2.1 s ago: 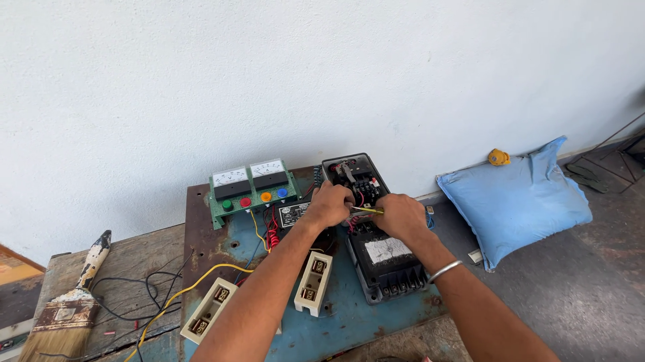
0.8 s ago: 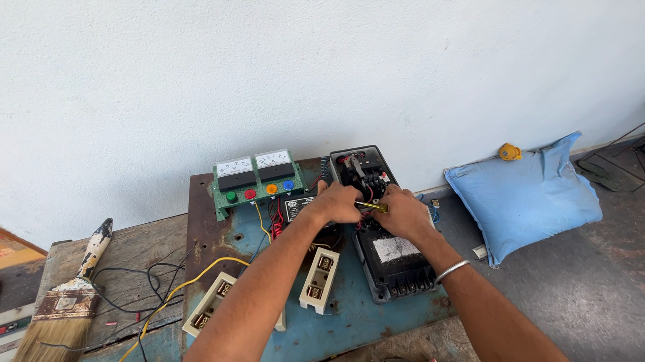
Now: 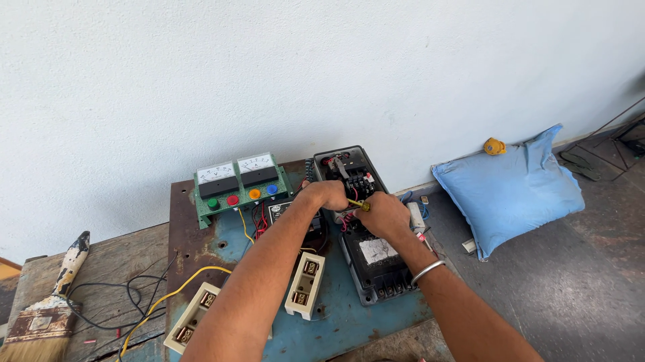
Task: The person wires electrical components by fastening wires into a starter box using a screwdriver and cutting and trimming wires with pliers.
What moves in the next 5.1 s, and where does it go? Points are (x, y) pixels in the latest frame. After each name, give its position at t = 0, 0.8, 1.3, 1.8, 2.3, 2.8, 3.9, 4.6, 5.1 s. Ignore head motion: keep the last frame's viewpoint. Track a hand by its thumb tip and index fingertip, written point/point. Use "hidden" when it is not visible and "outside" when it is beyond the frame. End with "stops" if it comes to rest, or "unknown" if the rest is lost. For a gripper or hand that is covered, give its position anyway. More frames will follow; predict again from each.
yellow-handled screwdriver: (360, 204) (381, 224) (365, 205) (366, 204) (362, 206) (368, 199) (388, 184) (381, 187) (375, 202)
left hand: (333, 206)/(332, 212) (338, 207)/(333, 206) (331, 197)/(329, 194) (346, 173)/(341, 179) (355, 173)/(349, 182) (356, 185)/(348, 185) (366, 200)/(358, 208) stops
right hand: (357, 214)/(365, 214) (380, 233)/(382, 223) (367, 217)/(370, 207) (366, 214)/(370, 204) (353, 220)/(369, 206) (364, 204)/(373, 199) (377, 196)/(379, 197) (386, 195)/(389, 186) (376, 205)/(381, 201)

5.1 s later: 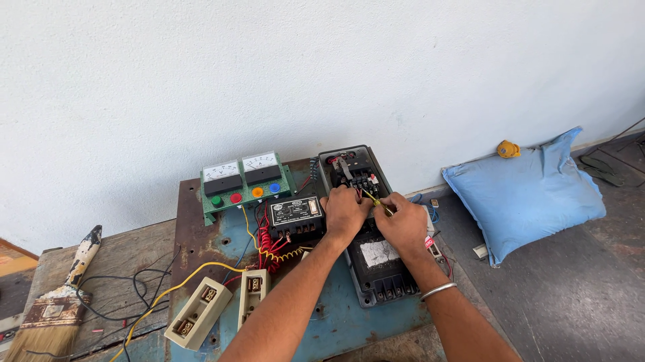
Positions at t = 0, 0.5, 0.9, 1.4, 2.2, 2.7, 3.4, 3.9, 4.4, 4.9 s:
yellow-handled screwdriver: (378, 202) (376, 201) (387, 191) (383, 186) (360, 167) (359, 162) (364, 168) (361, 167) (353, 163) (315, 155)
right hand: (378, 205)/(384, 201) (376, 203)/(385, 203) (386, 194)/(390, 185) (380, 186)/(383, 184) (367, 166)/(358, 163) (355, 164)/(353, 155) (354, 149)/(369, 151) (350, 147)/(363, 150) (359, 156)/(363, 150) (343, 170)/(349, 160)

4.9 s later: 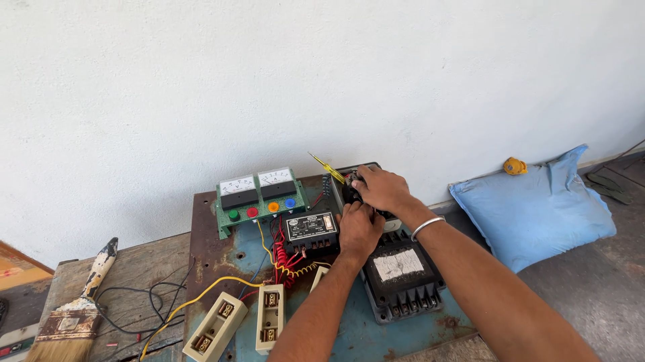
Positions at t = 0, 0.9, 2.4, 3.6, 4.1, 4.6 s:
yellow-handled screwdriver: (330, 169) (361, 127) (389, 217) (380, 213) stops
right hand: (357, 185)/(363, 175) (372, 135)/(375, 124) (391, 223)/(388, 210) (387, 236)/(390, 225) (386, 232)/(389, 220) (386, 230)/(394, 225)

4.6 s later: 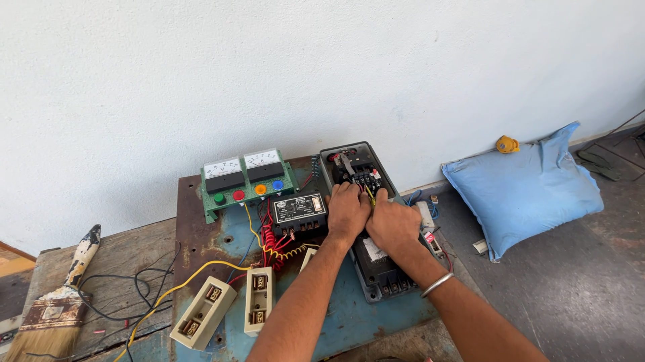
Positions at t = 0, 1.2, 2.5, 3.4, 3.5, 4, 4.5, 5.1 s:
yellow-handled screwdriver: (372, 198) (386, 196) (386, 198) (373, 196) (372, 194) (383, 194) (375, 193) (395, 194)
right hand: (375, 211)/(384, 206) (384, 206)/(395, 196) (388, 202)/(389, 195) (373, 198)/(381, 198) (371, 196)/(380, 199) (382, 199)/(386, 190) (379, 197)/(381, 191) (398, 200)/(401, 195)

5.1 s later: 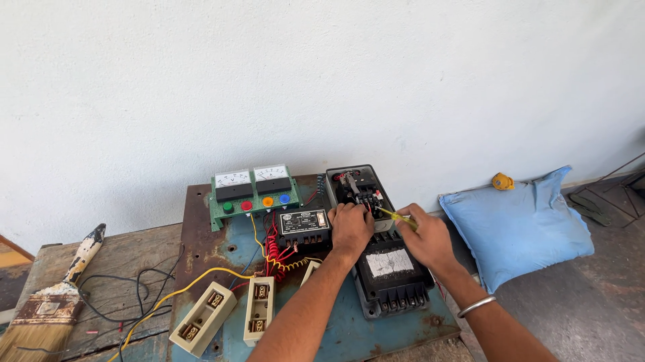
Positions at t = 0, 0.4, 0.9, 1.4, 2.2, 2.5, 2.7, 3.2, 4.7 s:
yellow-handled screwdriver: (397, 216) (389, 217) (395, 219) (383, 187) (371, 185) (372, 182) (368, 180) (370, 184) (364, 186)
right hand: (400, 222)/(403, 217) (391, 227)/(395, 214) (392, 223)/(395, 211) (381, 180)/(385, 189) (373, 172)/(382, 169) (366, 168)/(390, 179) (364, 162)/(378, 155) (359, 168)/(387, 182) (353, 179)/(376, 172)

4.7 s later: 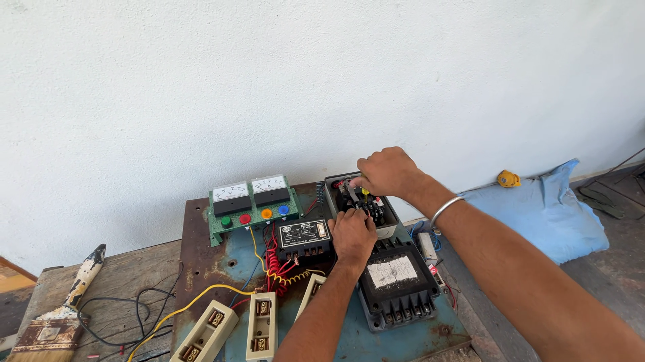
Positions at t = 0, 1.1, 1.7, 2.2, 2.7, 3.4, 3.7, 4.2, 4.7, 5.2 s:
yellow-handled screwdriver: (365, 191) (368, 188) (374, 191) (369, 192) (382, 198) (403, 207) (401, 207) (413, 241) (416, 243) (415, 246)
left hand: (370, 220)/(365, 224) (368, 219)/(365, 224) (369, 220)/(364, 224) (369, 220)/(364, 225) (368, 221)/(363, 225) (365, 222)/(363, 221) (365, 224)/(362, 224) (362, 223)/(360, 216) (329, 243)/(333, 235) (333, 262)/(335, 252)
right hand: (353, 185)/(376, 177) (367, 177)/(383, 176) (373, 171)/(392, 187) (380, 180)/(385, 183) (380, 181)/(387, 186) (410, 200)/(421, 221) (406, 206)/(416, 208) (422, 239)/(424, 239) (425, 243)/(428, 242) (423, 246)/(428, 246)

